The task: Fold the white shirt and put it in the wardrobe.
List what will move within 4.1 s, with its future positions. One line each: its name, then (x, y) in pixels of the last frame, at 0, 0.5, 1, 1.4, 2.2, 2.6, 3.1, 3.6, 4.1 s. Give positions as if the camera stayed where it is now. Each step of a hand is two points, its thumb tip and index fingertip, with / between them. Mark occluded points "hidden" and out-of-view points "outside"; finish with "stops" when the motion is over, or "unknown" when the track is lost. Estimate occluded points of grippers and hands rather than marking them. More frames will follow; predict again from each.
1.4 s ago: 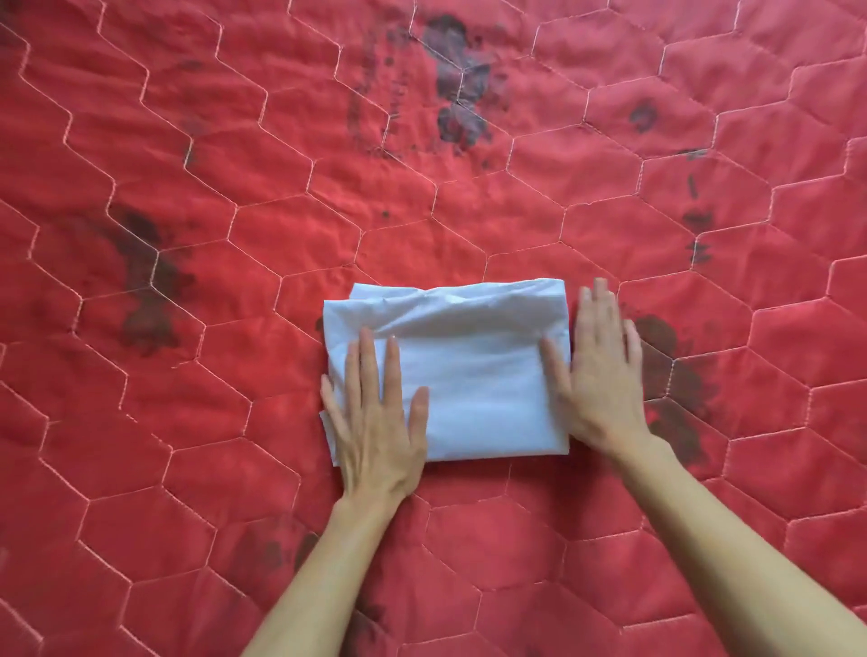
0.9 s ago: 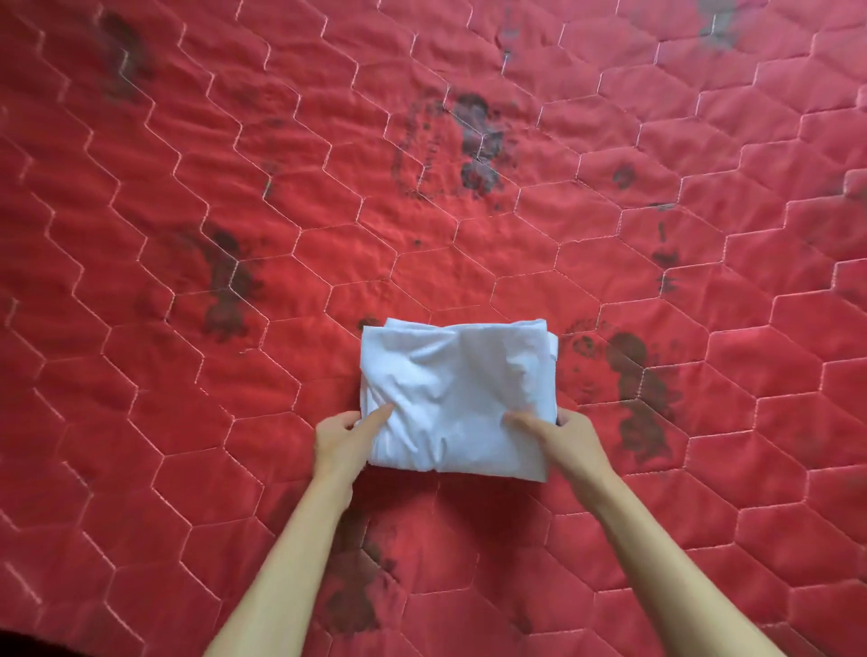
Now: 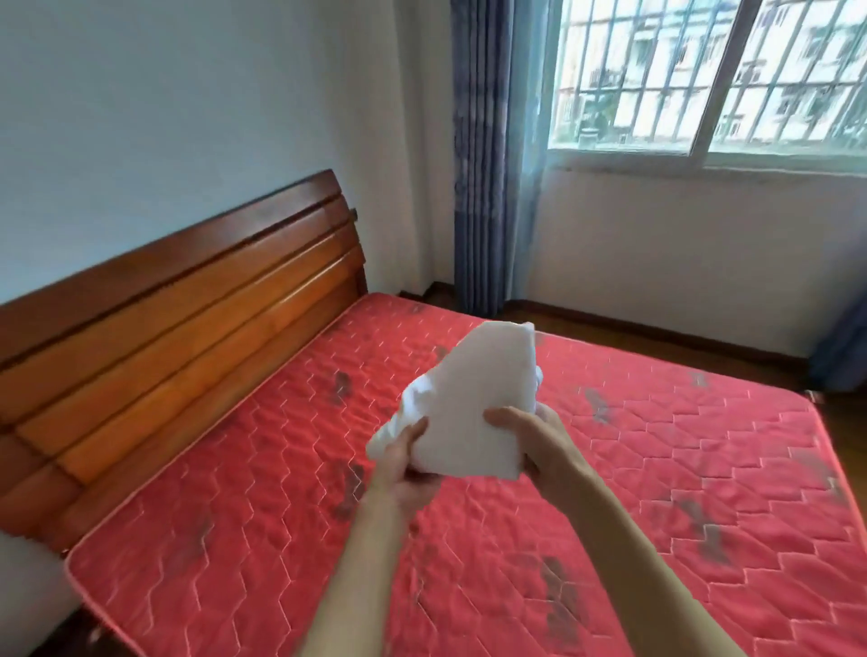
folded white shirt: (467, 404) (453, 349) (33, 452) hidden hidden hidden hidden hidden hidden
left hand: (435, 424)/(443, 423) (239, 335)/(309, 348) outside unknown
right hand: (489, 421)/(480, 408) (566, 338)/(543, 340) (152, 310)/(198, 346) outside unknown

